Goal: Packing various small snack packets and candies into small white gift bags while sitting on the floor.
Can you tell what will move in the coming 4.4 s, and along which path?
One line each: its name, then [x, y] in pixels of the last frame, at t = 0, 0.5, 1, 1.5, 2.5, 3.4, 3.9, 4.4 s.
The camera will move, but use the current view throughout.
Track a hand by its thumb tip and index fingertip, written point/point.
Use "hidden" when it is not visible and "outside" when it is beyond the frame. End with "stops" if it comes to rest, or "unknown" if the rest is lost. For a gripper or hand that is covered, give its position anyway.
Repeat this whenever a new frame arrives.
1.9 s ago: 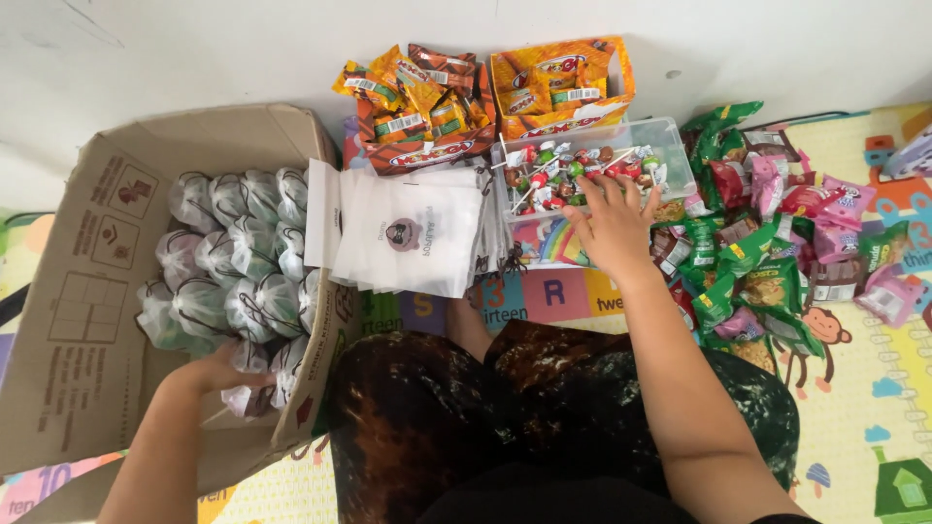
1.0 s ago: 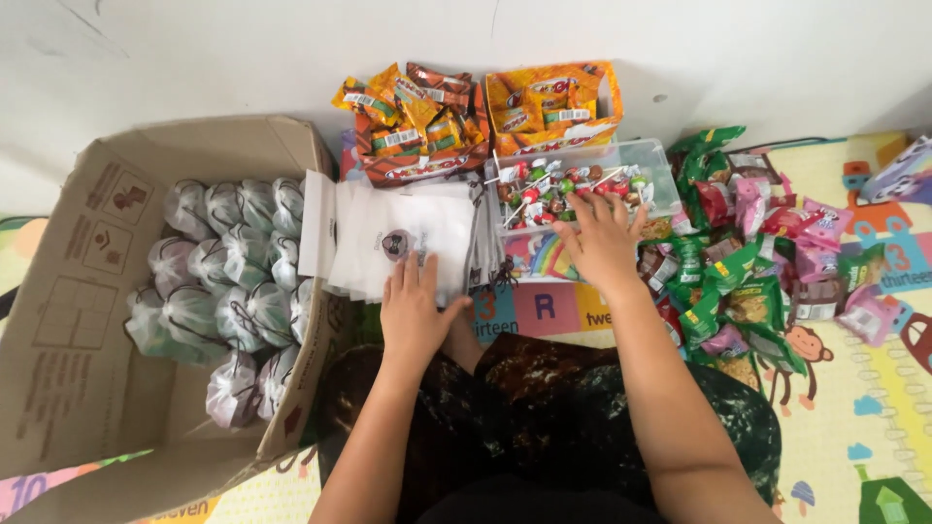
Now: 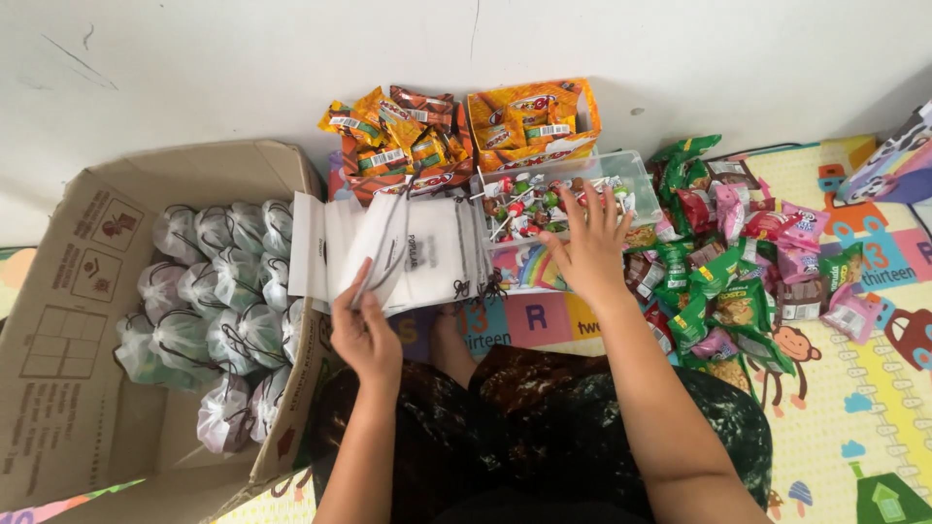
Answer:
white drawstring bag with bear print: [382, 247] [459, 243] [502, 214] [532, 243] [480, 220] [493, 220] stops
green snack packet: hidden hidden hidden hidden hidden hidden [712, 206] [592, 258]
left hand: [367, 295]/[369, 285] [359, 290]/[372, 269] [405, 250]/[419, 247] [528, 279]/[544, 263] [487, 262]/[490, 261] [478, 263]/[490, 251] [490, 263]/[499, 232] [535, 287]/[547, 250]
right hand: [541, 231]/[562, 191] [517, 265]/[516, 237] [565, 249]/[572, 235] [571, 272]/[577, 274] [549, 260]/[519, 252] [655, 237]/[660, 215] [722, 222]/[749, 210] [588, 264]/[609, 255]

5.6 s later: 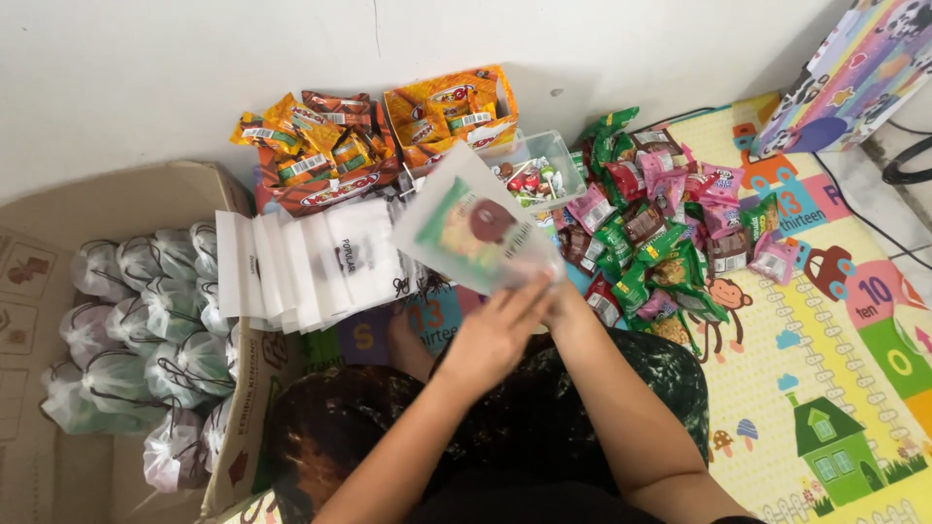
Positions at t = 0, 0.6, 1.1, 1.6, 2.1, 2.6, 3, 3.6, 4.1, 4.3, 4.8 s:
white drawstring bag with bear print: [478, 226] [495, 235] [486, 246] [473, 280] [419, 223] [419, 260] [423, 257] [403, 216] [445, 239] [454, 246] [475, 264]
green snack packet: [466, 230] [469, 222] [455, 245] [434, 292] [391, 255] [404, 279] [393, 273] [383, 252] [424, 264] [426, 273] [441, 287]
pink snack packet: hidden hidden hidden [668, 179] [668, 179] [668, 179] [668, 163] [496, 165] [408, 197] [400, 197] [431, 230]
left hand: [526, 325]/[553, 294] [449, 262]/[372, 242] [476, 276]/[418, 253] [436, 291]/[421, 268] [375, 239]/[377, 234] [375, 256]/[376, 232] [383, 255]/[380, 236] [360, 243]/[353, 228] [410, 264]/[396, 249] [426, 281]/[417, 266] [438, 301]/[431, 286]
right hand: [513, 252]/[496, 243] [488, 251]/[471, 244] [496, 277]/[479, 269] [494, 298]/[478, 288] [684, 173]/[676, 160] [658, 212]/[660, 204] [654, 205]/[665, 194] [580, 192]/[623, 159] [496, 232]/[513, 205] [490, 233]/[501, 218] [505, 262]/[506, 261]

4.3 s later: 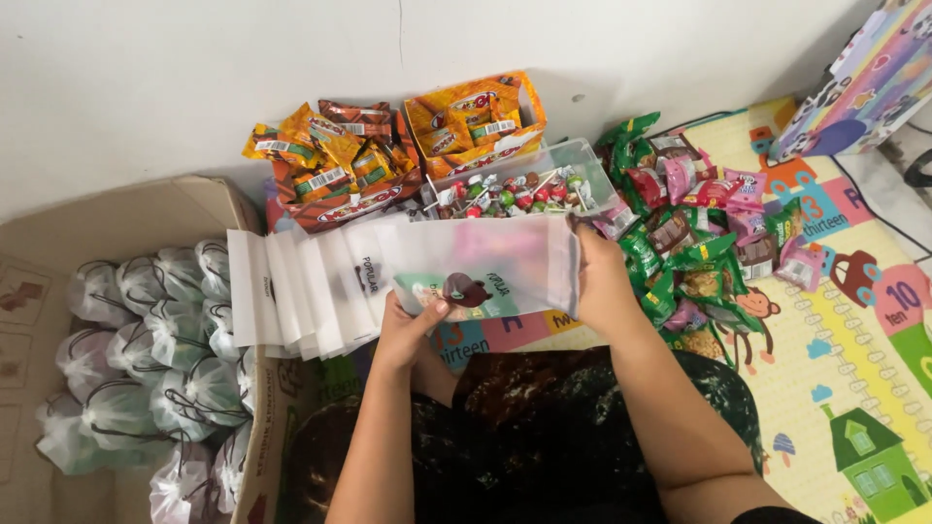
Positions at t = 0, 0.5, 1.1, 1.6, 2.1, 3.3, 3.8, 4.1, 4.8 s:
white drawstring bag with bear print: [481, 265] [502, 284] [471, 263] [446, 239] [395, 234] [408, 234] [407, 232] [425, 240] [433, 247]
green snack packet: [451, 295] [466, 309] [444, 295] [424, 282] [371, 282] [383, 277] [387, 275] [403, 281] [412, 283]
pink snack packet: [495, 242] [468, 254] [399, 246] [369, 235] [313, 244] [316, 233] [346, 234] [380, 230] [369, 243]
orange snack packet: hidden hidden hidden hidden hidden [508, 111] [572, 183] [564, 199] [548, 229]
left hand: [452, 304]/[441, 288] [463, 324]/[455, 308] [448, 305]/[435, 279] [406, 279]/[392, 261] [322, 271]/[356, 246] [346, 274]/[365, 244] [350, 265]/[370, 254] [358, 268]/[387, 252] [380, 282]/[387, 280]
right hand: [529, 255]/[541, 238] [529, 278]/[530, 277] [557, 247]/[529, 238] [535, 267]/[548, 266] [541, 137]/[537, 122] [543, 97]/[536, 93] [601, 220]/[610, 200] [607, 234]/[604, 225] [566, 247]/[586, 207]

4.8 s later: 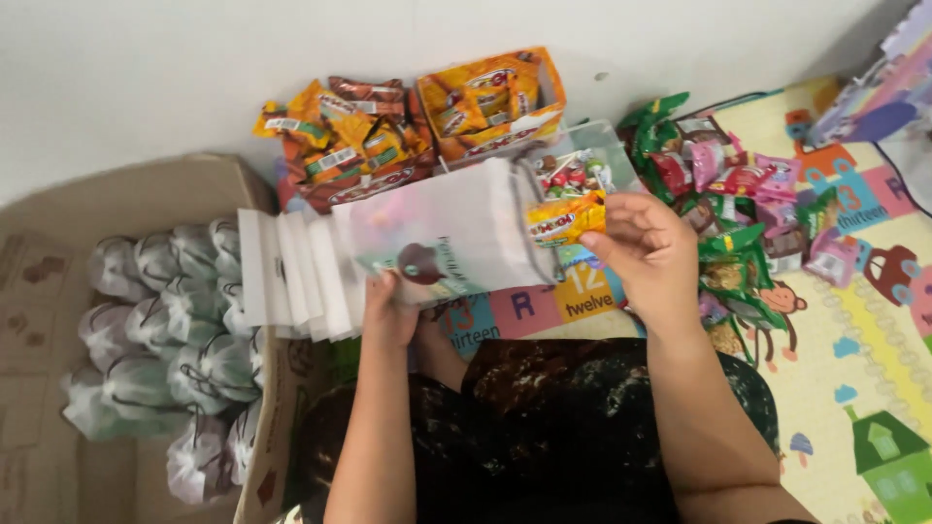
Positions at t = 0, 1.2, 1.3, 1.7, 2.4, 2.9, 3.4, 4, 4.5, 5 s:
white drawstring bag with bear print: [444, 233] [510, 277] [519, 285] [450, 232] [400, 209] [402, 214] [411, 214] [414, 214] [419, 215] [432, 222]
green snack packet: [422, 269] [472, 298] [480, 304] [435, 275] [390, 273] [394, 270] [396, 273] [398, 270] [404, 270] [414, 268]
pink snack packet: [376, 230] [446, 245] [457, 241] [373, 230] hidden hidden hidden hidden hidden hidden
orange snack packet: [565, 218] [485, 251] [474, 258] [390, 234] [317, 237] [323, 233] [332, 234] [333, 232] [340, 233] [353, 233]
red lollipop: hidden hidden hidden hidden hidden hidden hidden hidden [577, 160] [617, 158]
left hand: [390, 268]/[396, 266] [471, 302]/[459, 278] [482, 304]/[470, 277] [406, 266]/[398, 240] [329, 270]/[351, 234] [334, 270]/[356, 236] [341, 269]/[369, 235] [343, 266]/[370, 236] [352, 268]/[372, 244] [367, 270]/[385, 249]
right hand: [583, 238]/[606, 195] [527, 277]/[533, 252] [524, 287]/[527, 260] [583, 266]/[544, 243] [579, 196]/[569, 181] [513, 212]/[504, 199] [506, 227]/[497, 208] [515, 204]/[504, 187] [571, 164]/[584, 149] [626, 153]/[638, 128]

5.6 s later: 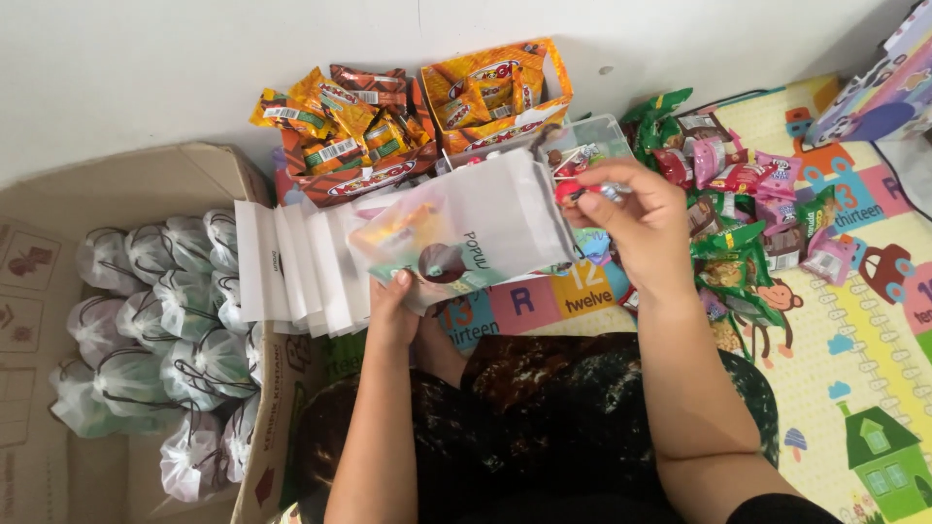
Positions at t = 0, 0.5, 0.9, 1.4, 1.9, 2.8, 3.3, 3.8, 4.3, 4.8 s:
white drawstring bag with bear print: [463, 230] [487, 243] [487, 247] [482, 255] [441, 215] [475, 163] [498, 141] [496, 222] [459, 218] [463, 211]
green snack packet: [437, 268] [454, 278] [454, 282] [458, 286] [427, 262] [495, 203] [508, 177] [489, 230] [461, 231] [482, 200]
orange snack packet: [396, 227] [429, 233] [427, 235] [421, 239] [369, 231] [438, 214] hidden hidden hidden hidden
red lollipop: [574, 191] [520, 228] [502, 230] [447, 242] hidden hidden hidden hidden hidden hidden
left hand: [402, 265]/[393, 233] [433, 274]/[416, 242] [433, 273]/[419, 249] [432, 272]/[421, 236] [376, 261]/[398, 228] [430, 258]/[416, 229] [444, 260]/[404, 216] [470, 278]/[426, 255] [414, 264]/[393, 243] [404, 273]/[398, 261]
right hand: [579, 196]/[581, 178] [532, 234]/[524, 214] [532, 257]/[513, 220] [515, 285]/[491, 240] [598, 198]/[577, 172] [513, 223]/[508, 202] [527, 198]/[536, 173] [531, 207]/[531, 179] [535, 222]/[515, 196] [565, 202]/[561, 193]

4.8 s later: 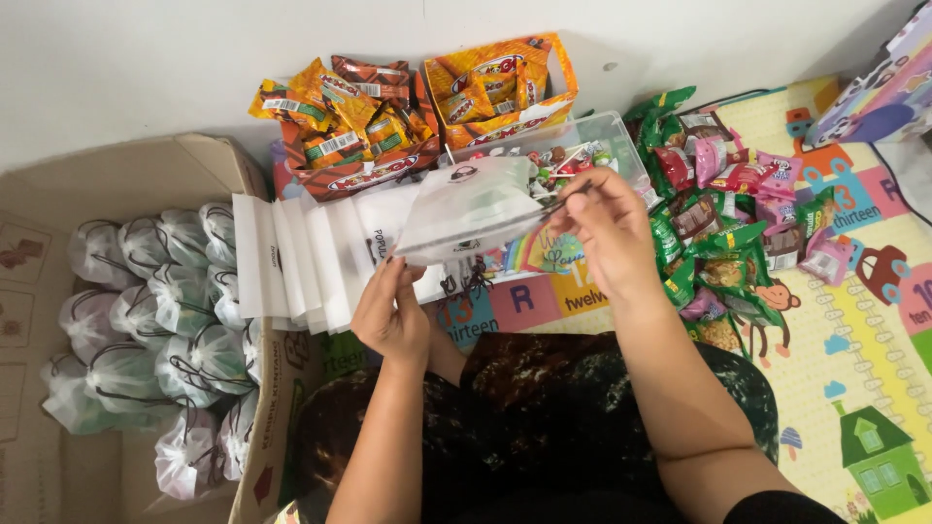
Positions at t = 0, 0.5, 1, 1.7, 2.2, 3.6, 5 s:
white drawstring bag with bear print: [469, 208] [479, 204] [481, 195] [487, 202] [538, 244] [450, 208] [452, 202]
green snack packet: [488, 196] hidden hidden hidden [553, 276] [464, 219] [468, 216]
pink snack packet: hidden hidden hidden hidden [519, 264] hidden [468, 248]
orange snack packet: hidden hidden hidden hidden [494, 283] [421, 229] [422, 230]
left hand: [407, 270]/[402, 258] [381, 264]/[360, 257] [340, 259]/[325, 253] [368, 255]/[348, 228] [497, 323]/[469, 224] [436, 259]/[424, 265] [436, 259]/[398, 261]
right hand: [572, 200]/[568, 191] [616, 162]/[611, 159] [691, 148]/[682, 145] [505, 227]/[521, 191] [551, 199]/[573, 182] [500, 236]/[507, 226] [494, 241]/[517, 230]

